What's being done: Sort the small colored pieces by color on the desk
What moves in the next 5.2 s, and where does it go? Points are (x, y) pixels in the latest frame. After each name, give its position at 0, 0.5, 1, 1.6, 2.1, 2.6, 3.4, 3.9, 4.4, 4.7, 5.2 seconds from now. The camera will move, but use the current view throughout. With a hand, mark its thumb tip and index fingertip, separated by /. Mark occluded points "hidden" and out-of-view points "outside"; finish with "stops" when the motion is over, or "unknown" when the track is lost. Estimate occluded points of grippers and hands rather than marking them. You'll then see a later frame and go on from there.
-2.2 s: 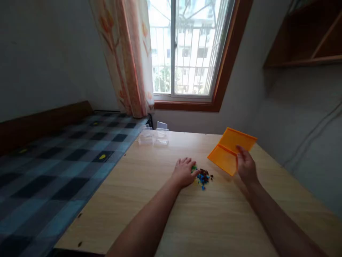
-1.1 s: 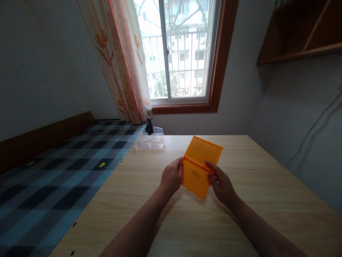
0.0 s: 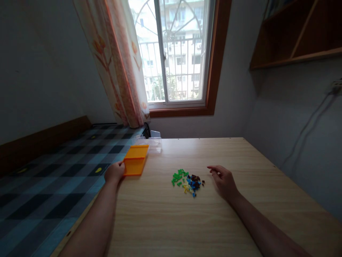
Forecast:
pile of small multicolored pieces: (188, 182) (188, 182) (192, 181) (198, 181) (197, 179) (197, 181) (196, 179) (197, 181) (200, 179) (203, 178) (198, 178)
left hand: (125, 164)/(124, 163) (121, 162)/(121, 160) (184, 183)/(182, 166) (199, 186)/(197, 173) (195, 181)/(198, 175) (194, 177)/(198, 172) (199, 187)/(195, 171) (202, 189)/(201, 173) (204, 180)/(204, 178) (200, 177)/(202, 179) (196, 177)/(200, 179)
right hand: (213, 171)/(207, 168) (212, 170)/(207, 168) (208, 188)/(204, 165) (203, 182)/(200, 173) (200, 180)/(195, 174) (199, 178)/(194, 173) (200, 184)/(198, 173) (207, 183)/(204, 171) (212, 175)/(208, 167) (207, 179)/(202, 177) (202, 179)/(197, 178)

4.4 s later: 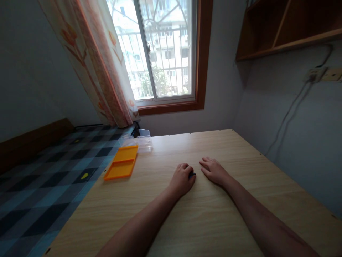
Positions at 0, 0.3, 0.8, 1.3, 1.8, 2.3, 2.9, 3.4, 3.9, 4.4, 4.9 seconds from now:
pile of small multicolored pieces: (190, 175) (193, 173) (189, 174) (184, 174) (189, 177) hidden hidden (191, 177) (191, 182) (187, 180) (180, 183)
left hand: (194, 176)/(194, 174) (191, 173)/(192, 175) (187, 173)/(191, 174) (179, 162)/(181, 161) (195, 181)/(194, 170) (191, 174)/(192, 175) (188, 175)/(188, 176) (197, 178)/(196, 169) (199, 194)/(200, 178) (180, 171)/(183, 164) unknown
right hand: (202, 169)/(199, 162) (198, 174)/(193, 173) (193, 174)/(188, 174) (194, 175)/(190, 170) (198, 170)/(192, 169) (198, 172)/(192, 168) (191, 175)/(187, 167) (203, 168)/(197, 165) (201, 167)/(197, 165) (192, 179)/(190, 163) (176, 195)/(174, 167)

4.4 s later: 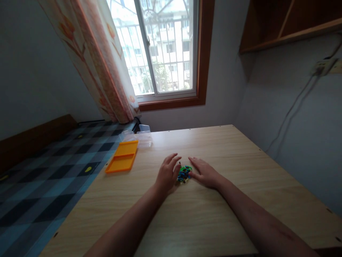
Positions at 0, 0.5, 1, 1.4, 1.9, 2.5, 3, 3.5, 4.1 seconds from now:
pile of small multicolored pieces: (184, 174) (177, 177) (159, 185) (114, 197) (110, 191) stops
right hand: (190, 173)/(188, 158) (173, 188)/(172, 162) (152, 192)/(151, 178) (107, 205)/(111, 192) (137, 190)/(136, 171) (193, 160)/(194, 152) (201, 149)/(201, 161) (206, 151)/(203, 154) (207, 158)/(207, 153)

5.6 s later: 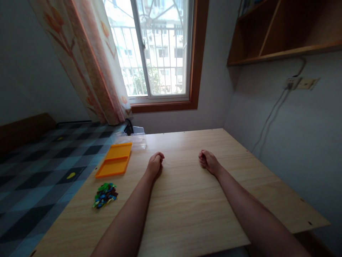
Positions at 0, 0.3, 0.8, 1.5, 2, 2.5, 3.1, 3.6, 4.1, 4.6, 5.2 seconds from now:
pile of small multicolored pieces: (105, 195) (105, 195) (105, 195) (108, 195) (119, 193) (168, 185) (192, 192) (186, 191) stops
left hand: (161, 158)/(164, 158) (162, 161)/(165, 161) (166, 184)/(171, 177) (107, 194)/(107, 184) (128, 194)/(128, 179) (174, 188)/(177, 175) (198, 198)/(200, 182) (173, 159)/(178, 159) (181, 177)/(183, 177) (185, 181)/(186, 180) (177, 168)/(177, 169)
right hand: (201, 153)/(201, 156) (202, 157)/(200, 151) (202, 155)/(201, 148) (202, 155)/(202, 148) (202, 154)/(202, 147) (202, 152)/(202, 147) (202, 152)/(203, 148) (189, 171)/(187, 164) (195, 157)/(192, 158) (197, 176)/(188, 179) (194, 177)/(187, 179)

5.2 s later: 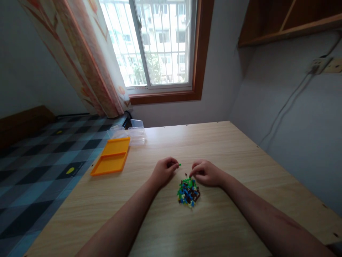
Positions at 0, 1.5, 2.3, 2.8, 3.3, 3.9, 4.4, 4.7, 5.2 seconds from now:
small green piece: (180, 165) (172, 162) (175, 163) stops
small green piece: hidden hidden hidden hidden hidden hidden (185, 181) (184, 176) (184, 173)
left hand: (178, 166)/(179, 167) (173, 172)/(175, 161) (175, 176)/(177, 165) (176, 176)/(179, 166) (176, 175)/(181, 166) (175, 183)/(184, 187) (174, 182)/(185, 184) (175, 177)/(184, 177) (175, 180)/(186, 179)
right hand: (196, 176)/(189, 179) (191, 172)/(191, 174) (189, 168)/(188, 169) (190, 167)/(184, 167) (188, 169)/(179, 167) (195, 174)/(187, 178) (197, 181)/(186, 185) (196, 175)/(185, 177) (194, 173)/(185, 175)

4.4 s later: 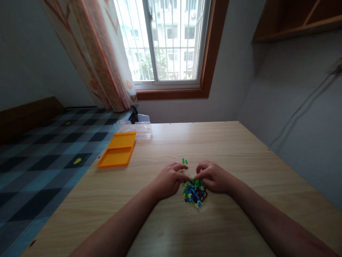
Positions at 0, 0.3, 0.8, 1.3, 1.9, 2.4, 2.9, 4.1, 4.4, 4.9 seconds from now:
small green piece: (192, 179) (191, 174) (191, 171) stops
left hand: (180, 179)/(192, 182) (182, 174)/(190, 175) (182, 177)/(193, 177) (182, 173)/(189, 170) (182, 185)/(195, 185) (182, 181)/(193, 180) (182, 181)/(193, 179) (184, 184)/(195, 181) (185, 183)/(194, 180) (184, 177)/(189, 180)
right hand: (204, 180)/(193, 183) (203, 174)/(191, 175) (202, 171)/(191, 172) (204, 172)/(193, 172) (199, 183)/(196, 183) (202, 174)/(196, 176) (207, 172)/(198, 174) (208, 172)/(200, 178) (206, 170)/(197, 173) (207, 177)/(195, 180)

